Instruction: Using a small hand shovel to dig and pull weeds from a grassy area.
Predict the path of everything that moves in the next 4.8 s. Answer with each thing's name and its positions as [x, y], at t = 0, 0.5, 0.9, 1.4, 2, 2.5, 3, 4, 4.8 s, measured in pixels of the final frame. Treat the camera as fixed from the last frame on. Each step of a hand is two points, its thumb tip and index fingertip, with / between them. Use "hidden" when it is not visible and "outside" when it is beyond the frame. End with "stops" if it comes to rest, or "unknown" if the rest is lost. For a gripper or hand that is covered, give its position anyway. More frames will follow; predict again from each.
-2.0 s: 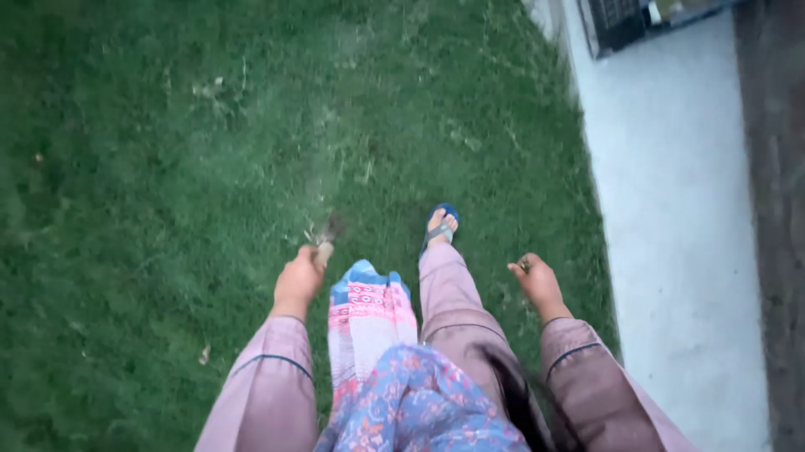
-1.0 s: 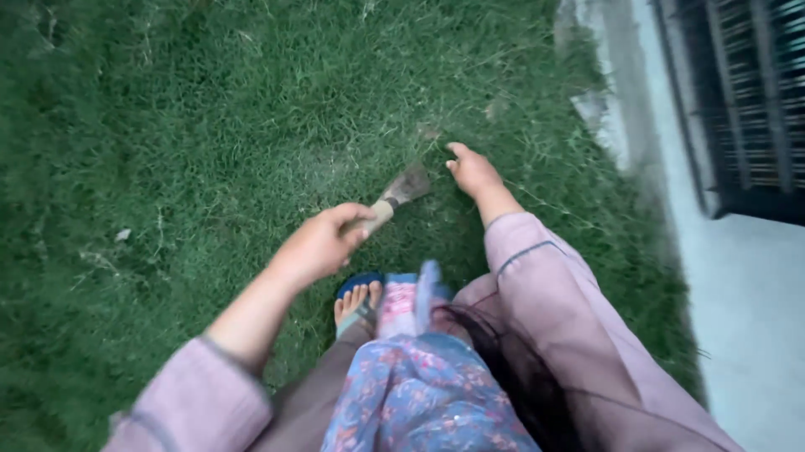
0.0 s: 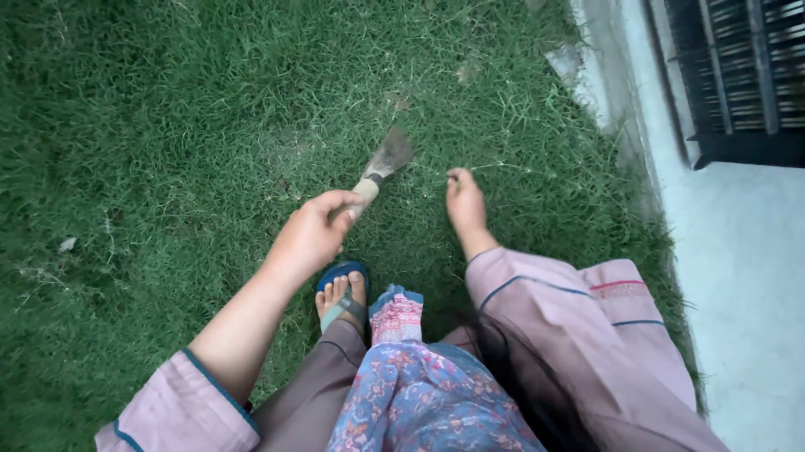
hand shovel with wooden handle: [374, 180] [397, 190] [411, 197] [420, 195] [418, 206] [412, 194] [411, 194] [387, 186] [388, 191]
bunch of pulled weeds: [453, 218] [427, 258] [426, 253] hidden hidden hidden hidden [466, 183] hidden
left hand: [356, 216]/[360, 201] [391, 227]/[385, 200] [425, 230]/[424, 237] [449, 219]/[444, 217] [441, 230]/[438, 229] [436, 205]/[433, 204] [430, 204]/[428, 204] [386, 227]/[385, 207] [388, 232]/[386, 211]
right hand: [448, 179]/[450, 170] [430, 189]/[418, 214] [409, 175]/[398, 197] [414, 177]/[406, 197] [409, 192]/[406, 211] [404, 177]/[400, 198] [405, 171]/[401, 191] [463, 122]/[466, 111] [438, 137]/[435, 121]

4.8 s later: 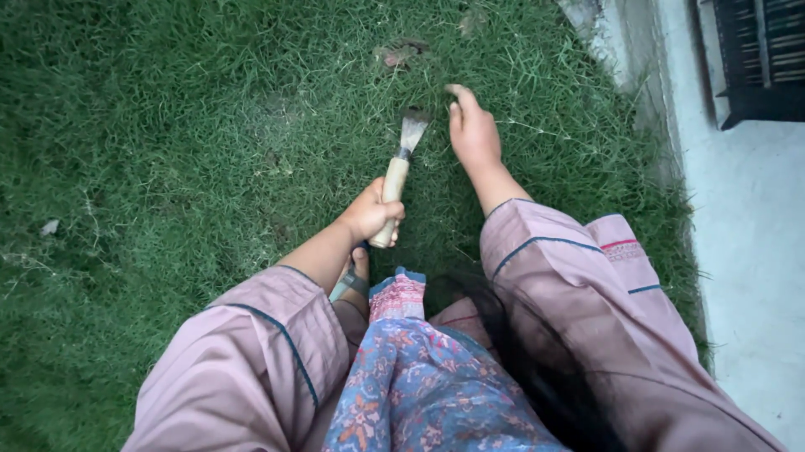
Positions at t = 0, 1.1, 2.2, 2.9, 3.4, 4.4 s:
hand shovel with wooden handle: [400, 167] [400, 166] [400, 169] [414, 147] [411, 168] [386, 165]
left hand: [401, 212]/[398, 189] [403, 211]/[399, 192] [405, 213]/[401, 193] [430, 182]/[424, 180] [420, 207]/[408, 192] [377, 210]/[370, 181]
right hand: [454, 106]/[451, 87] [441, 89]/[440, 76] [428, 91]/[433, 86] [435, 86]/[441, 85] [468, 95]/[468, 96] [461, 95]/[450, 53]

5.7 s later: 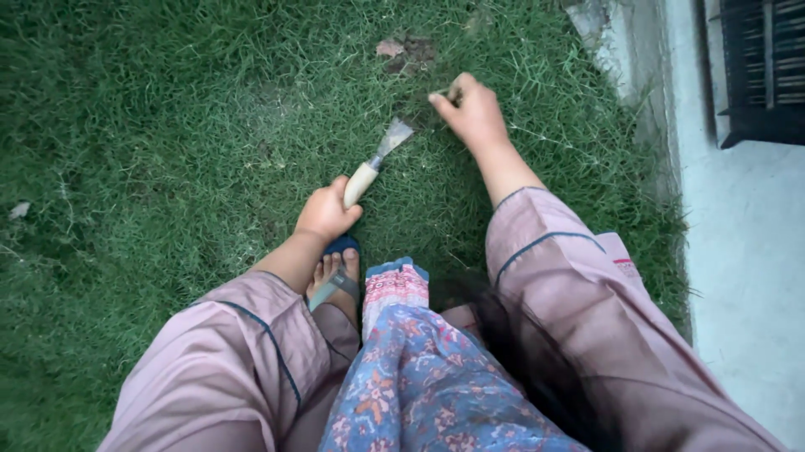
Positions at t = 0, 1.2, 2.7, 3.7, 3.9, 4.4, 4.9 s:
bunch of pulled weeds: hidden hidden hidden [465, 155] [473, 156] [477, 160] [480, 162]
left hand: [357, 207]/[348, 190] [354, 213]/[345, 190] [357, 211]/[346, 193] [355, 215]/[345, 193] [355, 215]/[345, 195] [344, 219]/[335, 196] [342, 219]/[333, 193]
right hand: [436, 94]/[455, 98] [442, 86]/[468, 86] [439, 97]/[470, 103] [455, 76]/[460, 100] [458, 84]/[463, 105] [467, 83]/[463, 109] [432, 118]/[460, 112]

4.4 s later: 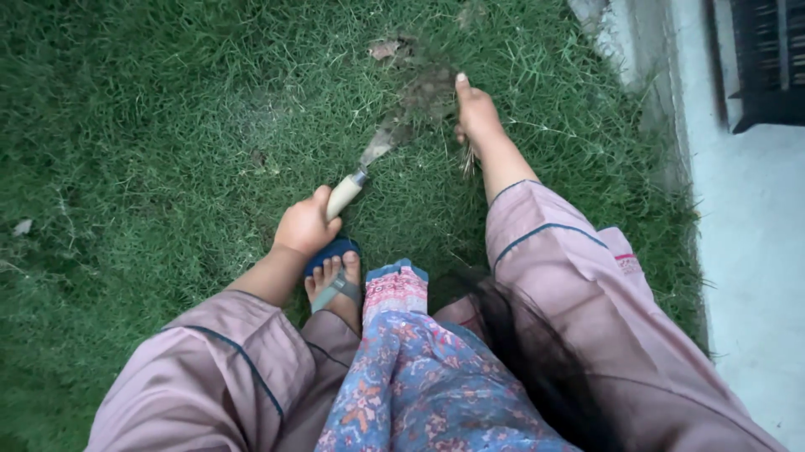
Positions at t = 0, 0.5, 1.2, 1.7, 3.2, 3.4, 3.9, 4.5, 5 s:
hand shovel with wooden handle: [357, 180] [355, 176] [355, 177] [355, 176] [356, 176] [356, 176] [354, 176] [356, 179] [339, 175]
bunch of pulled weeds: [469, 154] [472, 156] [476, 159] [472, 156] [411, 178] [413, 178] [425, 192] [446, 170] [449, 166]
left hand: [337, 220]/[326, 197] [334, 220]/[325, 194] [335, 220]/[327, 194] [334, 219]/[325, 197] [336, 218]/[324, 196] [335, 218]/[325, 196] [333, 219]/[323, 197] [331, 219]/[322, 200] [299, 225]/[291, 208]
right hand: [454, 76]/[453, 103] [419, 114]/[450, 106] [446, 89]/[454, 108] [444, 103]/[457, 109] [409, 118]/[415, 127] [408, 119]/[417, 129] [405, 142]/[407, 141] [435, 101]/[442, 118] [461, 91]/[455, 119]

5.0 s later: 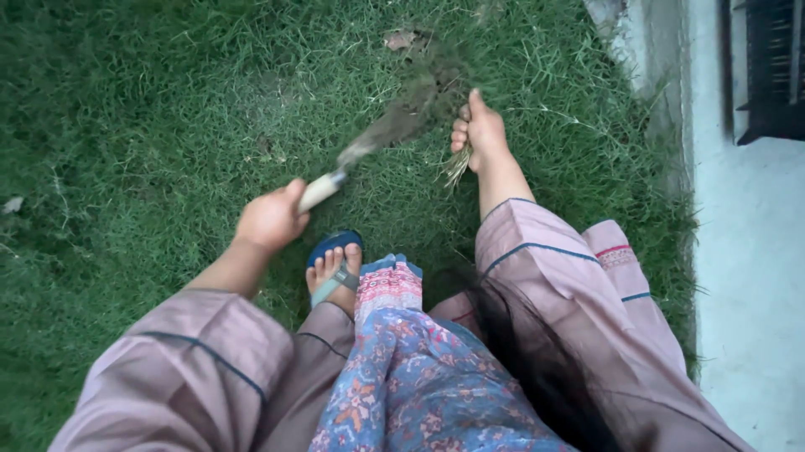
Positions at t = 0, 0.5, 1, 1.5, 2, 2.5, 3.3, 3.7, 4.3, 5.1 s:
hand shovel with wooden handle: [347, 166] [340, 137] [306, 191] [356, 154] [389, 141] [328, 173] [276, 140] [275, 143] [288, 153] [278, 166]
bunch of pulled weeds: [459, 163] [457, 169] [459, 176] [458, 176] [463, 178] [464, 174] [395, 114] [411, 121] [433, 130] [457, 184]
left hand: [304, 215]/[297, 198] [301, 205]/[289, 172] [257, 246]/[260, 226] [325, 228]/[314, 196] [360, 194]/[346, 175] [303, 237]/[291, 222] [276, 203]/[267, 196] [273, 208]/[265, 203] [283, 222]/[278, 214] [275, 232]/[271, 224]
right hand: [475, 87]/[467, 116] [461, 100]/[465, 117] [459, 108]/[464, 122] [474, 106]/[473, 131] [483, 108]/[481, 136] [486, 102]/[482, 131] [362, 40]/[352, 36] [343, 25]/[339, 21] [461, 53]/[451, 70] [460, 116]/[464, 132]

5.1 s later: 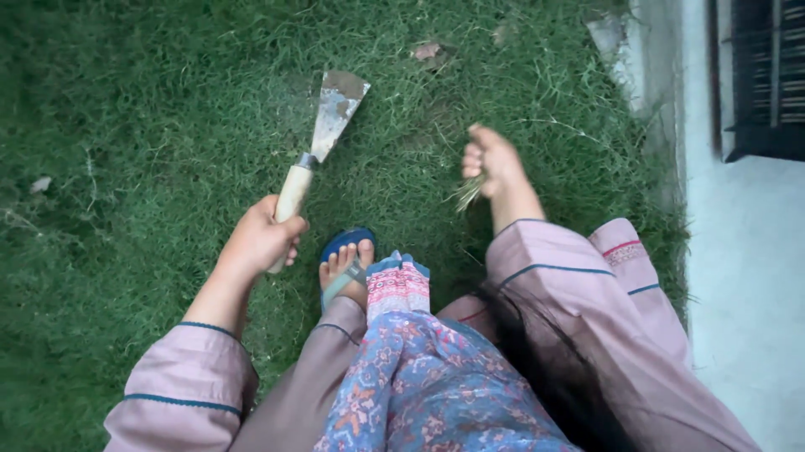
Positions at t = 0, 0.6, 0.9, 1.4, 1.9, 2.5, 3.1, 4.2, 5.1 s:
hand shovel with wooden handle: [309, 159] [329, 151] [331, 152] [354, 144] [364, 125] [364, 105] [367, 85] [363, 98] [363, 106]
bunch of pulled weeds: [472, 188] [439, 208] [447, 209] [404, 221] hidden hidden hidden hidden hidden
left hand: [303, 222]/[297, 215] [327, 211]/[321, 200] [329, 213]/[323, 202] [358, 201]/[354, 193] [385, 167]/[385, 167] [385, 135]/[383, 137] [390, 86]/[388, 90] [384, 98]/[385, 103] [379, 123]/[370, 114]
right hand: [478, 125]/[481, 139] [437, 159]/[426, 155] [452, 158]/[442, 159] [377, 143]/[378, 174] [351, 111]/[352, 132] [355, 82]/[354, 112] [356, 61]/[358, 96] [349, 64]/[354, 96] [354, 82]/[358, 106]

